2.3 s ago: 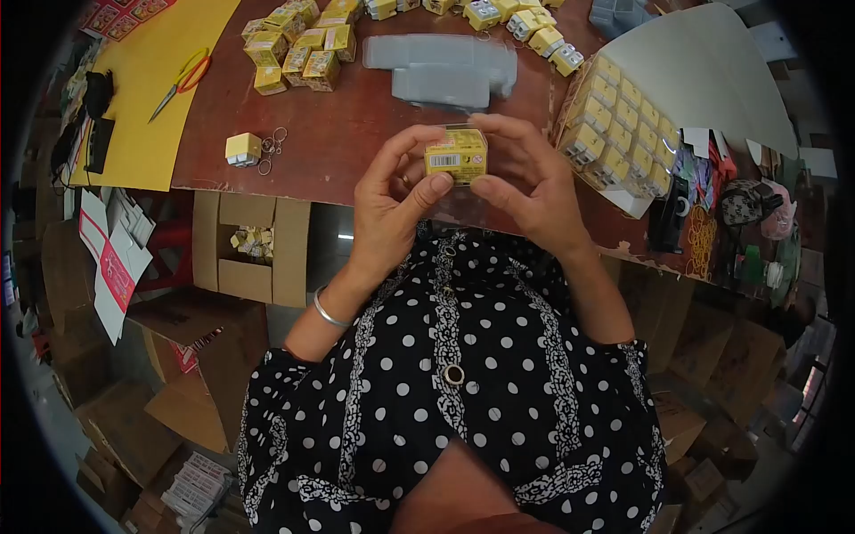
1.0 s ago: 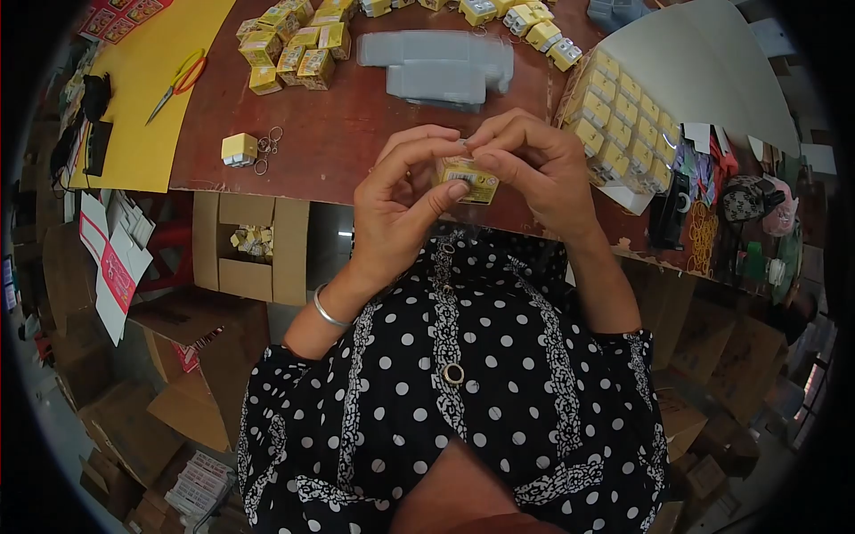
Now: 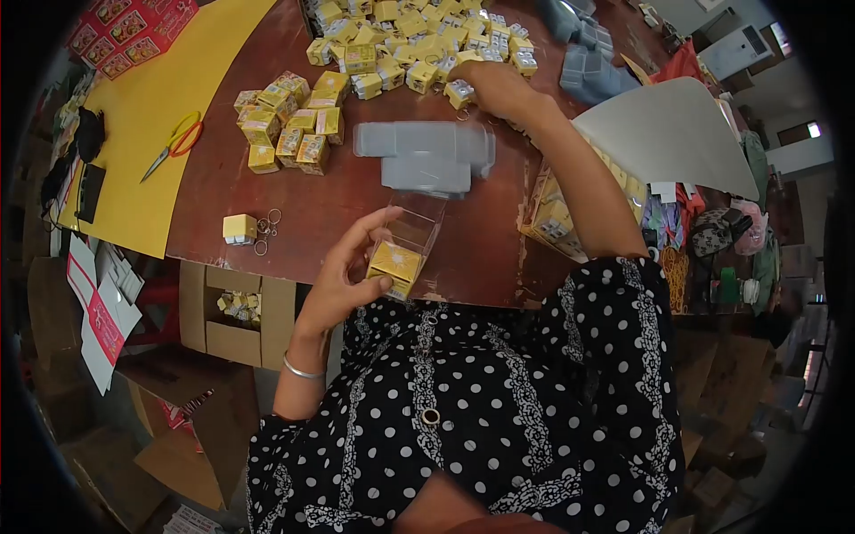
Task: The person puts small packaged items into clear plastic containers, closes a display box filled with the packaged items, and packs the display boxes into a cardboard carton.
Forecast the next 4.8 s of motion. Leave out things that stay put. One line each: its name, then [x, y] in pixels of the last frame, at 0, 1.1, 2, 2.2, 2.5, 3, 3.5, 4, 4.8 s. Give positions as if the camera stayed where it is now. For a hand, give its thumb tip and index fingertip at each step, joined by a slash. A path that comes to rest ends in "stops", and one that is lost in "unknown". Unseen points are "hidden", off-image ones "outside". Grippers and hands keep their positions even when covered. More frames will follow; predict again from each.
clear plastic container: [405, 247] [456, 262] [466, 264] [473, 283] [473, 281] [468, 281] [472, 287] [497, 290] [540, 288]
small yellow printed box: [394, 267] [453, 282] [475, 297] [475, 312] [472, 312] [470, 311] [472, 314] [495, 314] [534, 312]
yellow and white cube keychain: hidden [488, 213] [463, 256] [473, 277] [473, 275] [468, 273] [473, 279] [498, 283] [542, 280]
left hand: [394, 286]/[392, 207] [460, 293]/[434, 237] [467, 293]/[455, 227] [472, 297]/[475, 248] [467, 292]/[466, 257] [473, 295]/[446, 231] [472, 293]/[472, 248] [499, 294]/[506, 260] [532, 292]/[534, 269]
right hand: [471, 90]/[453, 74] [502, 211]/[483, 182] [490, 278]/[484, 214] [492, 282]/[486, 232] [494, 279]/[495, 242] [489, 278]/[492, 257] [495, 266]/[494, 262] [518, 269]/[522, 268] [670, 285]/[667, 286]

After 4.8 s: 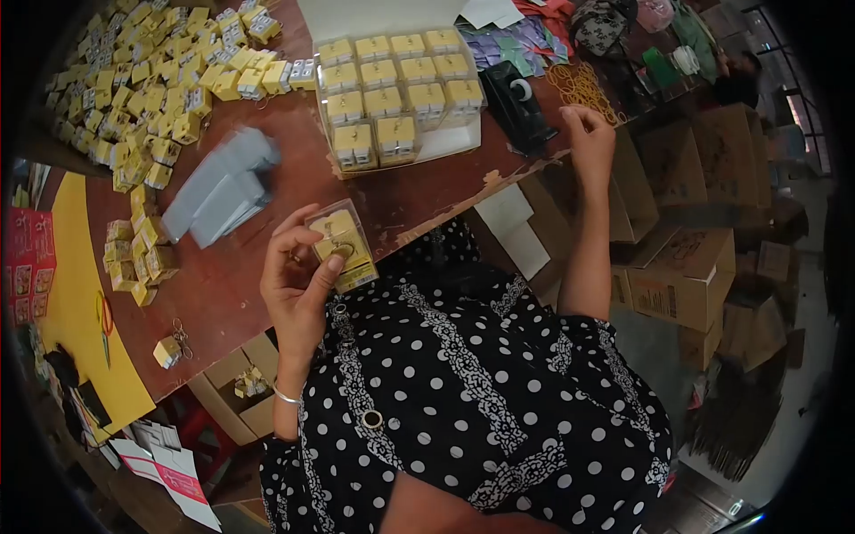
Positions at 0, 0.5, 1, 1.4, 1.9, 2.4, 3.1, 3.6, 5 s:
clear plastic container: [342, 247] [360, 241] [383, 224] [384, 201] [379, 200] [388, 207] [376, 200] [401, 224] [398, 193]
small yellow printed box: [354, 274] [376, 265] [402, 251] [385, 241] [385, 244] [385, 247] [365, 187] [410, 206] [388, 190]
yellow and white cube keychain: [338, 238] [357, 231] [381, 218] [381, 194] [377, 196] [385, 199] [402, 211] [412, 249] hidden
left hand: [337, 257]/[317, 236] [362, 248]/[347, 222] [389, 230]/[374, 204] [371, 235]/[352, 212] [376, 237]/[367, 225] [384, 238]/[362, 207] [382, 231]/[323, 157] [406, 243]/[399, 198] [385, 229]/[388, 201]
right hand: [566, 107]/[565, 110] [552, 120]/[547, 125] [556, 138]/[551, 140] [572, 132]/[568, 132] [394, 220]/[388, 207] [390, 210]/[381, 191] [417, 232]/[420, 167] [551, 122]/[549, 121] [413, 213]/[405, 195]

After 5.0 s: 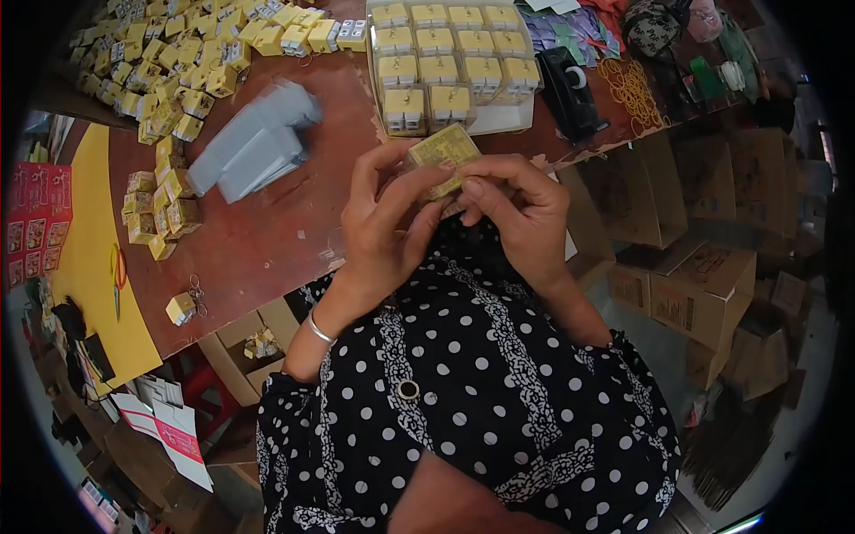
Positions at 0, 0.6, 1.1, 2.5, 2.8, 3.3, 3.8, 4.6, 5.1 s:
clear plastic container: [445, 164] [450, 176] [521, 216] [494, 105] stops
small yellow printed box: [445, 158] [448, 168] [538, 242] hidden hidden hidden hidden hidden hidden
yellow and white cube keychain: hidden [454, 210] [514, 194] [492, 103] stops
clear plastic container: hidden hidden hidden [243, 147] [226, 174] [252, 246] [224, 286] [201, 314] [233, 291]
small yellow printed box: [183, 216] [183, 216] [183, 216] [183, 216] [183, 216] [183, 216] [183, 216] [255, 217] [333, 188]
left hand: [435, 199]/[446, 168] [444, 205]/[426, 167] [498, 272]/[505, 273] [236, 149]/[223, 124] [203, 174]/[199, 161] [260, 252]/[210, 213] [213, 307]/[217, 281] [194, 336]/[189, 304] [238, 313]/[220, 279]
right hand: [469, 184]/[462, 165] [455, 183]/[452, 149] [534, 172]/[497, 162] [439, 126]/[423, 93] [291, 154]/[268, 112] [268, 256]/[249, 218] [175, 217]/[168, 200] [240, 223]/[232, 209] [311, 171]/[342, 190]

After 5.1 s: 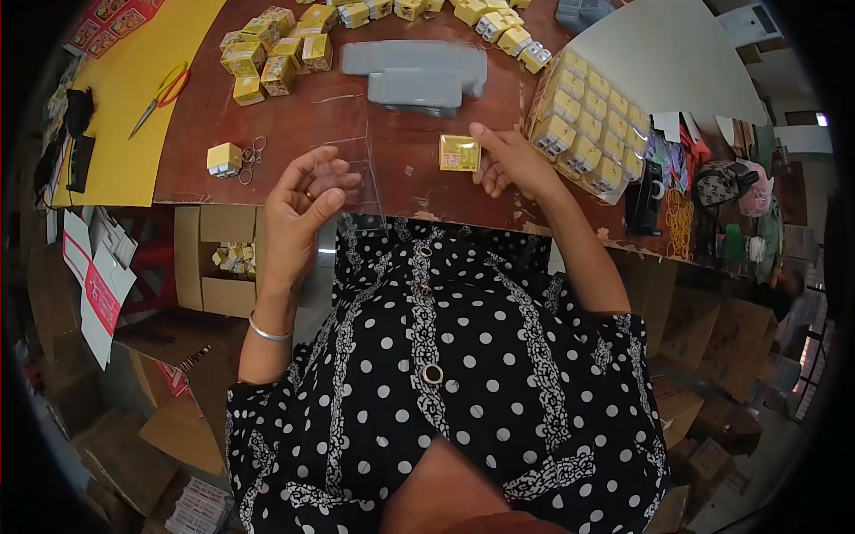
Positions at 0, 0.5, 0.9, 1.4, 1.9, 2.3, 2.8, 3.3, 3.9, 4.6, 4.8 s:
clear plastic container: [346, 170] [387, 165] [391, 166] [421, 150] [434, 141] [454, 142] [454, 150] [454, 151] [441, 163] [407, 140] [441, 144]
small yellow printed box: [460, 154] [454, 147] [439, 125] [423, 146] [435, 141] [454, 144] [453, 151] [453, 154] [418, 167] [409, 166] [443, 171]
yellow and white cube keychain: hidden hidden hidden hidden hidden hidden hidden hidden hidden [514, 67] [506, 128]
left hand: [343, 191]/[333, 151] [377, 189]/[360, 143] [410, 190]/[390, 138] [419, 178]/[395, 118] [427, 166]/[415, 123] [446, 171]/[427, 119] [456, 176]/[435, 112] [451, 169]/[447, 128] [421, 188]/[417, 108] [375, 148]/[434, 109] [402, 146]/[468, 115]
right hand: [472, 128]/[469, 160] [467, 165]/[453, 122] [459, 146]/[450, 101] [439, 163]/[422, 129] [452, 164]/[450, 114] [474, 157]/[482, 125] [469, 150]/[470, 136] [472, 147]/[468, 137] [490, 75]/[490, 41] [506, 60]/[510, 54] [486, 102]/[494, 93]

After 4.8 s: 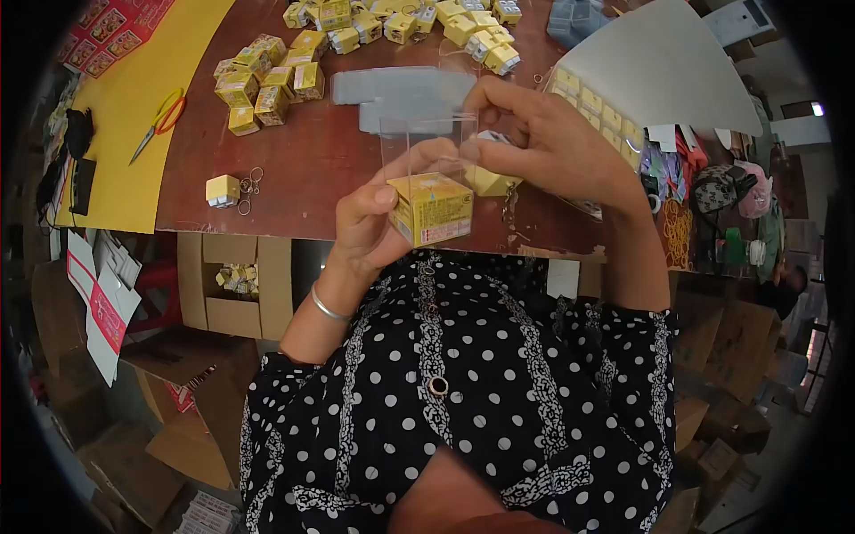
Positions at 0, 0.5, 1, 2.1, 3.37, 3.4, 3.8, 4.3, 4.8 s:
clear plastic container: [427, 184] [418, 177] [473, 196] [490, 214] [505, 225] [505, 225] [523, 226] [558, 227] [574, 244]
small yellow printed box: [432, 208] [435, 208] [469, 215] [486, 248] [498, 256] [498, 256] [515, 253] [551, 254] [567, 266]
yellow and white cube keychain: [492, 166] [488, 159] [553, 128] [491, 204] [507, 216] [507, 216] [526, 217] [561, 217] [577, 235]
left hand: [388, 191]/[454, 151] [363, 193]/[447, 140] [460, 222]/[460, 168] [484, 221]/[469, 168] [506, 223]/[511, 181] [506, 223]/[511, 181] [520, 221]/[526, 195] [553, 222]/[556, 196] [560, 250]/[570, 224]
right hand: [471, 140]/[479, 129] [503, 199]/[501, 144] [562, 146]/[602, 96] [514, 207]/[525, 190] [522, 202]/[521, 192] [522, 204]/[521, 194] [535, 228]/[540, 200] [564, 234]/[588, 210] [583, 248]/[596, 227]

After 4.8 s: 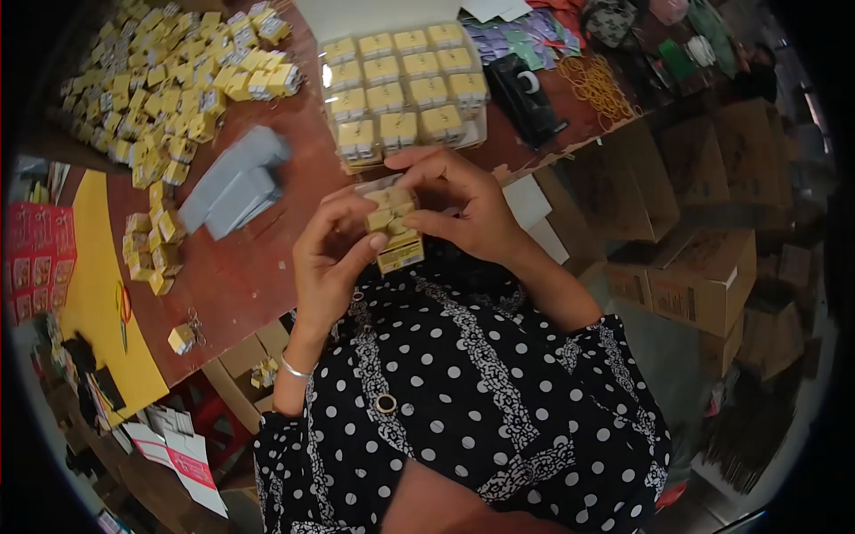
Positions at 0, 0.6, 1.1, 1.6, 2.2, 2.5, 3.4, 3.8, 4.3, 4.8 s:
clear plastic container: [393, 224] [402, 211] [410, 210] [387, 184] [377, 199] [390, 206] [410, 197] [409, 196] [408, 195] [382, 184]
small yellow printed box: [399, 252] [411, 239] [419, 239] [395, 204] [389, 229] [393, 231] [404, 186] [403, 186] [402, 186] [381, 181]
yellow and white cube keychain: [390, 212] [401, 202] [410, 201] [384, 176] [375, 189] [389, 198] [421, 225] [421, 224] [420, 224] hidden
left hand: [384, 240]/[372, 210] [398, 234]/[389, 206] [402, 231]/[393, 201] [384, 217]/[381, 196] [384, 225]/[371, 196] [395, 229]/[371, 175] [398, 224]/[375, 165] unknown
right hand: [410, 219]/[404, 189] [552, 116]/[551, 117] [563, 132]/[558, 134] [479, 181]/[470, 169] [392, 189]/[397, 158] [406, 210]/[383, 173] [563, 112]/[563, 112] [571, 111]/[568, 118] [571, 132]/[570, 132] [417, 201]/[416, 188]

